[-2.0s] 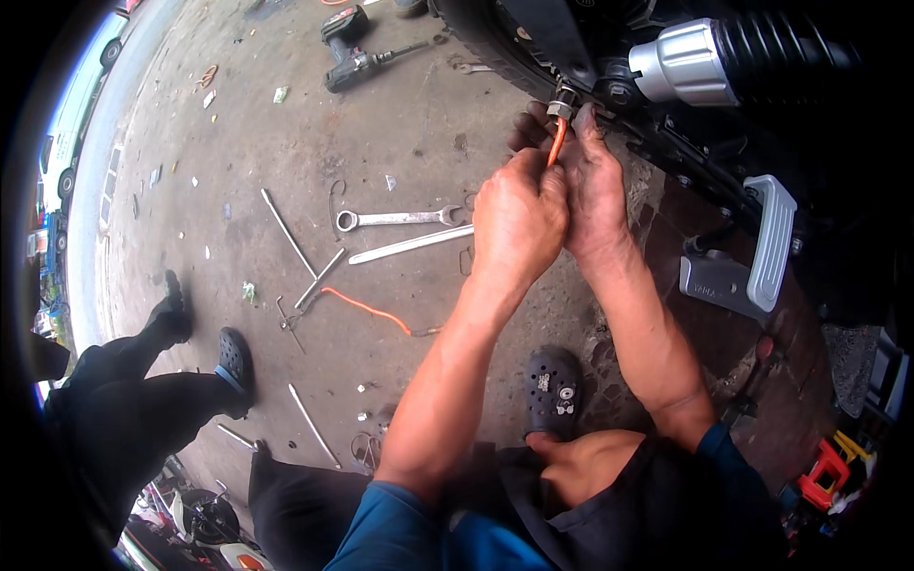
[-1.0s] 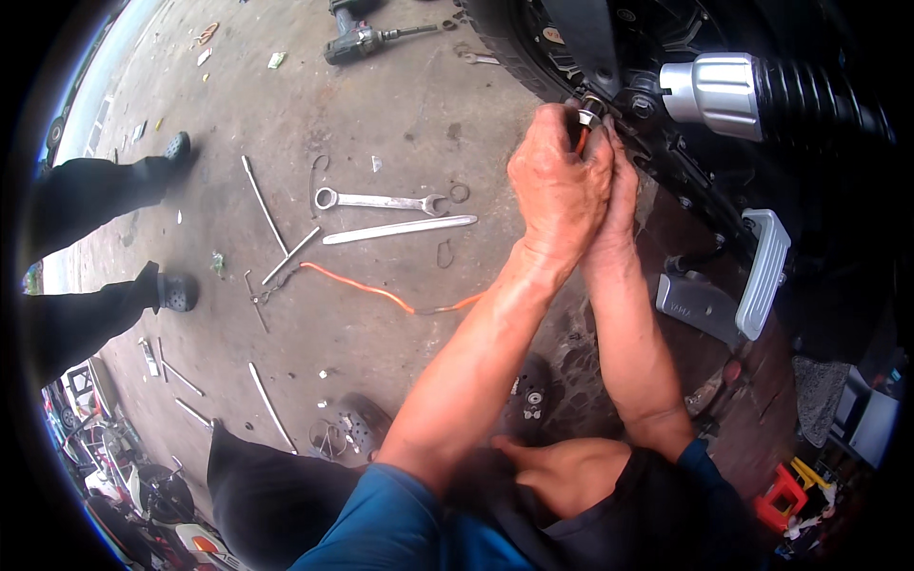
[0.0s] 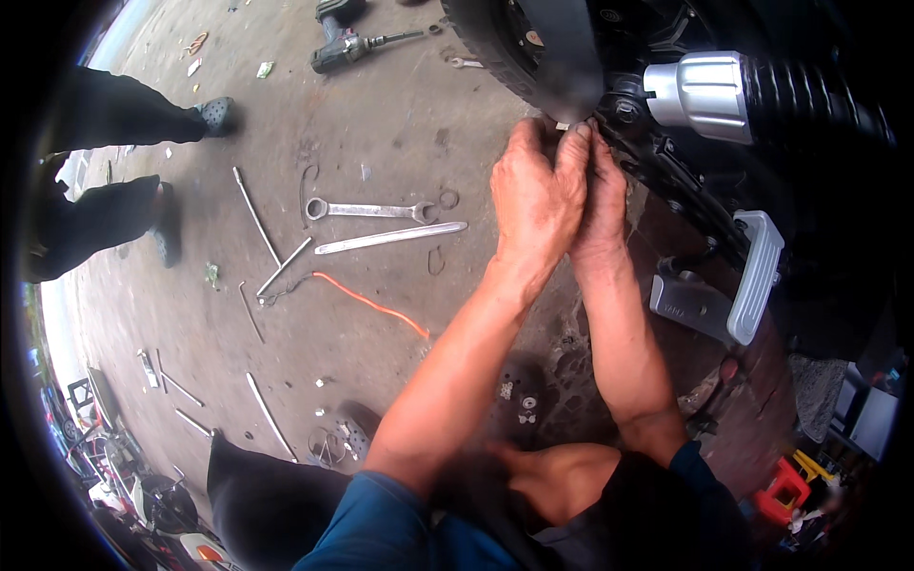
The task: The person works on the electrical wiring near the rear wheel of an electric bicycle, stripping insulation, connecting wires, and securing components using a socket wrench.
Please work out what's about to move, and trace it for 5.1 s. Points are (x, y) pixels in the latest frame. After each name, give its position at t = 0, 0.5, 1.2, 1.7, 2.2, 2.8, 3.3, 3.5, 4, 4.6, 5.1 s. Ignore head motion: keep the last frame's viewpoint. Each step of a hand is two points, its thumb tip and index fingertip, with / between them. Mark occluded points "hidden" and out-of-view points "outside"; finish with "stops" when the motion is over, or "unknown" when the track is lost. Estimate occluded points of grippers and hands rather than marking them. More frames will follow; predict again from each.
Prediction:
orange cable: (423, 334) (419, 326) (425, 325) (433, 314) (503, 301) (407, 307) (437, 307) (448, 301) (451, 299) (444, 305) (410, 312)
left hand: (581, 134)/(555, 135) (580, 136)/(552, 142) (562, 124)/(568, 160) (581, 136)/(554, 142) (574, 128)/(551, 153) (584, 135)/(555, 153) (585, 131)/(554, 149) (585, 136)/(556, 147) (581, 141)/(559, 141) (576, 142)/(554, 133) (567, 128)/(555, 160)
right hand: (602, 130)/(566, 112) (596, 131)/(560, 116) (597, 162)/(552, 139) (589, 178)/(560, 166) (569, 203)/(551, 185) (562, 177)/(531, 152) (549, 164)/(515, 149) (553, 164)/(519, 149) (548, 166)/(516, 151) (540, 178)/(517, 156) (558, 178)/(528, 153)

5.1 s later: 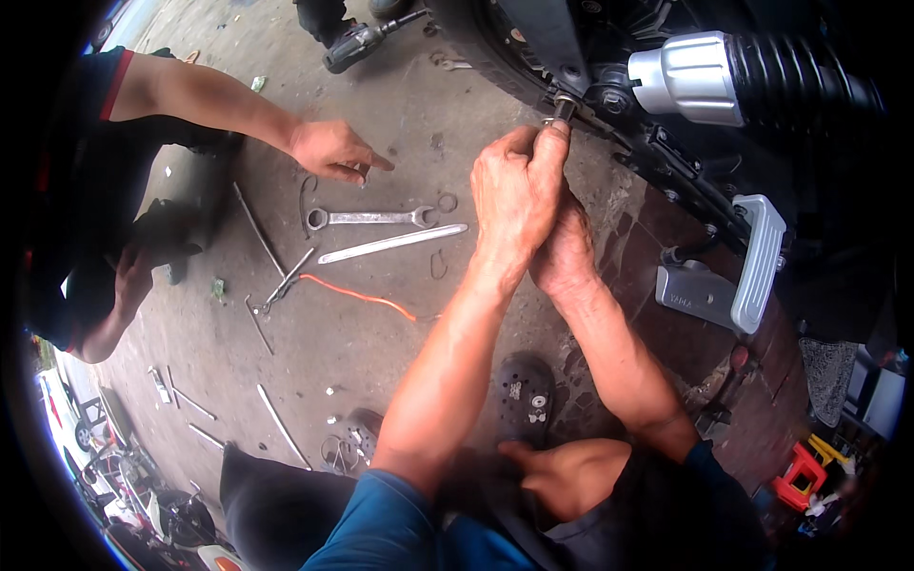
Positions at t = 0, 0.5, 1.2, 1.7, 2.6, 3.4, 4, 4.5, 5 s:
orange cable: (413, 317) (434, 321) (453, 309) (450, 310) (472, 301) (450, 310) (462, 297) (453, 306) (469, 299)
silver axle nut: (557, 121) (559, 122) (559, 119) (563, 117) (559, 116) (573, 110) (576, 113) (572, 105) (584, 103)
left hand: (558, 123)/(549, 156) (566, 142)/(540, 142) (568, 138)/(541, 112) (569, 146)/(555, 125) (452, 205)/(457, 203) (370, 319)/(379, 317) (406, 289)/(408, 291) (391, 314)/(395, 313) (400, 314)/(404, 315)
right hand: (553, 174)/(522, 150) (539, 167)/(503, 155) (536, 155)/(509, 145) (519, 170)/(505, 160) (589, 117)/(538, 125) (599, 109)/(548, 100) (607, 124)/(565, 121) (596, 107)/(547, 105) (600, 111)/(563, 102)

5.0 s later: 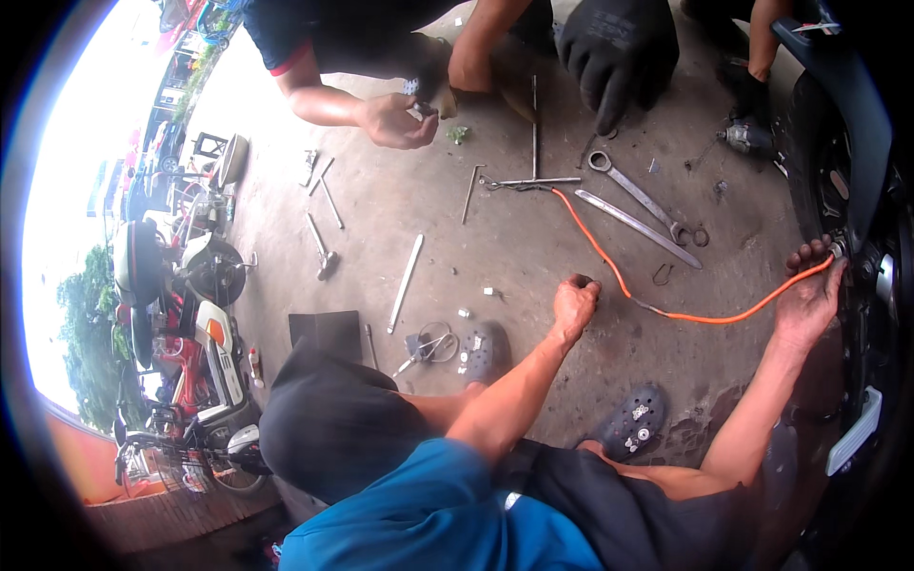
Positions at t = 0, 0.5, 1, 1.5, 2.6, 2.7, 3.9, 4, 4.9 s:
orange cable: (674, 315) (672, 317) (671, 323) (677, 372) (683, 369) (685, 370) (685, 367) (683, 366) (716, 355)
large silver combination wrench: (640, 196) (640, 196) (640, 196) (640, 196) (640, 196) (640, 196) (640, 196) (640, 196) (635, 176)
left hand: (595, 283)/(593, 286) (623, 273)/(617, 287) (623, 279)/(624, 283) (640, 319)/(636, 312) (664, 313)/(657, 309) (662, 317)/(655, 313) (636, 319)/(630, 315) (629, 316)/(624, 312) (637, 211)/(646, 202)

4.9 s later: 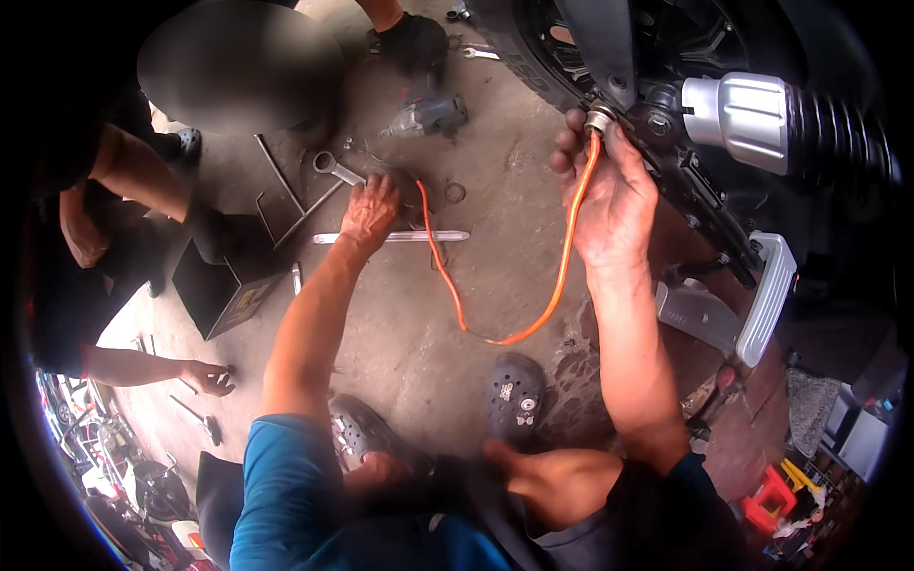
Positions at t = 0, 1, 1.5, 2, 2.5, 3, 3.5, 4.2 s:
orange cable: (508, 341) (498, 347) (499, 326) (508, 329) (494, 318) stops
large silver combination wrench: (360, 183) (304, 269) (274, 330) (357, 252) (365, 273) (370, 269) (375, 259) (390, 225)
left hand: (387, 209)/(392, 192) (289, 326)/(289, 333) (295, 329)/(288, 329) (378, 263)/(363, 273) (378, 282)/(369, 285) (381, 278)/(369, 284) (392, 263)/(377, 268) (401, 235)/(389, 237)
right hand: (621, 124)/(595, 117) (623, 128)/(573, 120) (617, 119)/(565, 111) (620, 132)/(565, 124) (608, 118)/(564, 109) (607, 119)/(564, 119) stops

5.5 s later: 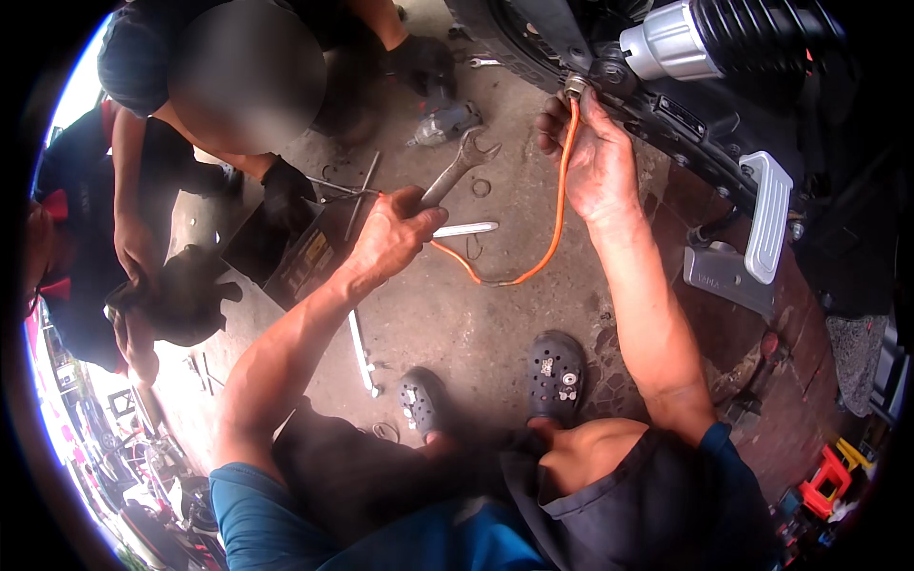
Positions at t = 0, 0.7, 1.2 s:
large silver combination wrench: (426, 203) (426, 197) (439, 188)
left hand: (439, 214)/(430, 219) (445, 208)/(434, 214) (458, 198)/(446, 203)

